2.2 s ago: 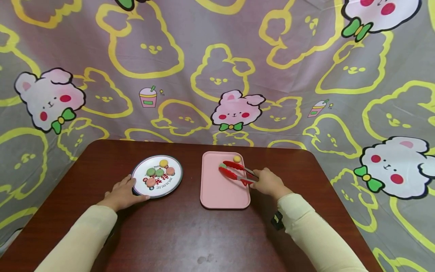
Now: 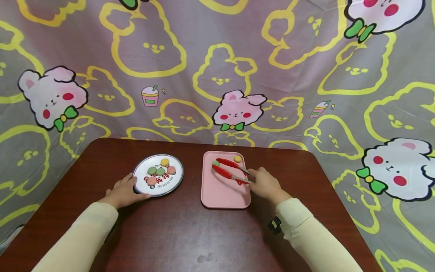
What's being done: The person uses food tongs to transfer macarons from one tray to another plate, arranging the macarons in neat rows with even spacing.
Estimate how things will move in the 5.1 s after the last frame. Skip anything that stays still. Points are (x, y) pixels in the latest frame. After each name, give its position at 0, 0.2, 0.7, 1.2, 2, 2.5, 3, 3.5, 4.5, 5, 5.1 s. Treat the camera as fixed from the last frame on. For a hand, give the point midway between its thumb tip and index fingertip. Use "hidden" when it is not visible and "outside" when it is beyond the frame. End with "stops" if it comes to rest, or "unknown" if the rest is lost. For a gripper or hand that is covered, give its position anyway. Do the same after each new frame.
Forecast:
red-tipped metal tongs: (233, 172) (231, 171) (227, 170) (226, 169) (223, 170) (220, 172) (215, 172) (210, 172) (203, 172) (200, 172) (199, 172)
green macaron: (215, 163) (214, 163) (210, 162) (207, 161) (204, 164) (200, 165) (195, 165) (190, 166) (182, 166) (178, 167) (178, 167)
right hand: (248, 178) (247, 177) (243, 176) (240, 176) (237, 177) (234, 178) (229, 178) (225, 179) (217, 178) stops

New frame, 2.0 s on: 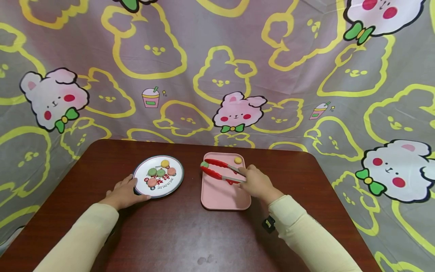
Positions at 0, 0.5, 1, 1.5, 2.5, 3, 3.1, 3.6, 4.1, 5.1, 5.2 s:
red-tipped metal tongs: (223, 172) (220, 173) (215, 173) (210, 173) (204, 173) (200, 174) (200, 174) (197, 173) (194, 175) (187, 179) (186, 179)
green macaron: (205, 165) (200, 166) (195, 166) (190, 167) (183, 167) (179, 168) (178, 169) (176, 169) (174, 171) (167, 177) (167, 177)
right hand: (237, 178) (234, 179) (230, 180) (225, 180) (217, 179) (215, 179) (214, 180) (211, 179) (209, 180) (202, 183) (202, 183)

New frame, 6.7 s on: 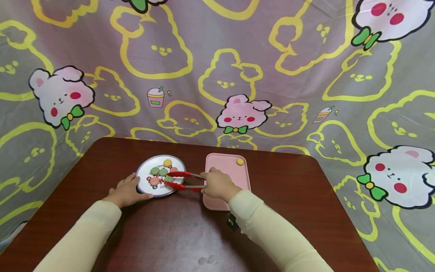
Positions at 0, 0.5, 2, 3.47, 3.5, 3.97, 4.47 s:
red-tipped metal tongs: (186, 181) (186, 180) (186, 179) (196, 177) (196, 177) (200, 175) (208, 171)
right hand: (201, 184) (200, 184) (200, 184) (211, 185) (212, 185) (217, 184) (225, 180)

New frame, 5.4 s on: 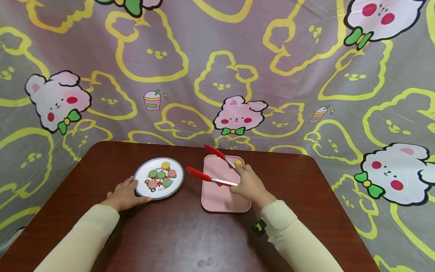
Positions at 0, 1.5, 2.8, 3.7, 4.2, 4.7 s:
red-tipped metal tongs: (217, 168) (234, 170) (244, 170) (250, 171) stops
right hand: (232, 177) (249, 178) (259, 179) stops

